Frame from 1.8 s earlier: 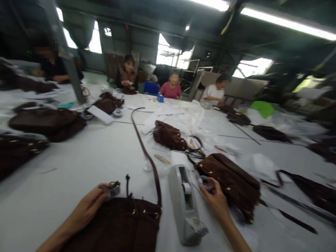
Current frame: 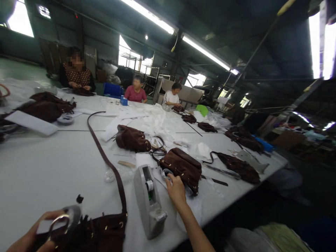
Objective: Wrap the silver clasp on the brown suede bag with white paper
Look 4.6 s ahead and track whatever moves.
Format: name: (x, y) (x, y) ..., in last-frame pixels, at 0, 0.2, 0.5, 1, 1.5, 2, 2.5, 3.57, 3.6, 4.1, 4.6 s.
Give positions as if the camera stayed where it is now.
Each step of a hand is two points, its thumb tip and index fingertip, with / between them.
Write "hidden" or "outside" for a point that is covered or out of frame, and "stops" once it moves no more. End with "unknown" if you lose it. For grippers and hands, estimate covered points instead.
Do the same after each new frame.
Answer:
white paper strip: hidden hidden (64, 211) (16, 218) (19, 247) (34, 227) (20, 246) outside outside (14, 247) outside
right hand: (166, 178)/(165, 175) (159, 178)/(159, 172) (88, 207)/(91, 194) (65, 213)/(64, 218) (33, 246)/(26, 244) (51, 217)/(54, 208) (45, 215)/(30, 230) (21, 222)/(25, 233) (22, 221)/(27, 231) (34, 213)/(41, 222) outside

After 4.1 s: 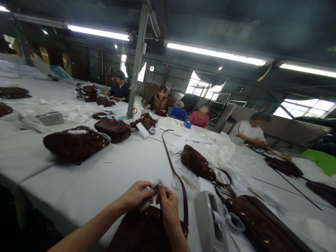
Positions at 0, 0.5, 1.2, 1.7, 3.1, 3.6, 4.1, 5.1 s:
brown suede bag with silver ring clasp: (143, 230) (142, 234) (144, 236) (144, 235) (145, 238) (147, 236) (149, 237) (144, 241)
white paper strip: (151, 194) (134, 189) (146, 198) (151, 184) (152, 192) (156, 193) (158, 197) (153, 197)
left hand: (154, 190)/(153, 190) (141, 179)/(142, 180) (139, 177)/(139, 177) (145, 180)/(146, 182) (153, 189)/(155, 192) (155, 192)/(152, 175) (157, 198)/(157, 193) (155, 194)/(155, 198)
right hand: (162, 182)/(158, 190) (151, 198)/(146, 206) (144, 205)/(141, 208) (155, 192)/(151, 193) (157, 191)/(154, 195) (159, 195)/(155, 198) (158, 196)/(155, 204) (154, 195)/(153, 205)

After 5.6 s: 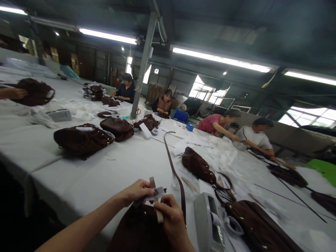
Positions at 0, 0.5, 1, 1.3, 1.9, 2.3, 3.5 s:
brown suede bag with silver ring clasp: (141, 230) (147, 232) (149, 235) (146, 243) (145, 247) (144, 248) (146, 234)
white paper strip: (154, 195) (160, 198) (160, 198) (161, 205) (160, 216) (155, 208) (153, 191)
left hand: (157, 192)/(156, 197) (162, 205)/(152, 208) (156, 206)/(157, 210) (156, 210)/(158, 215) (154, 213)/(157, 215) (155, 205)/(150, 211) (154, 188)/(149, 195)
right hand: (160, 209)/(154, 203) (159, 204)/(159, 191) (158, 198)/(162, 203) (164, 203)/(157, 197) (164, 205)/(161, 209) (158, 203)/(155, 208) (155, 198)/(154, 199)

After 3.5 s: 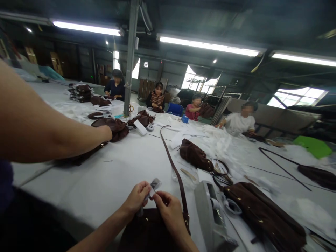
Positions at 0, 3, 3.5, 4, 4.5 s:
brown suede bag with silver ring clasp: (150, 231) (147, 213) (147, 212) (146, 216) (145, 221)
white paper strip: (153, 188) (151, 192) (153, 192) (159, 188) (152, 195)
left hand: (153, 185)/(149, 192) (155, 191)/(153, 197) (154, 195)/(151, 201) (154, 198)/(150, 203) (156, 198)/(157, 197)

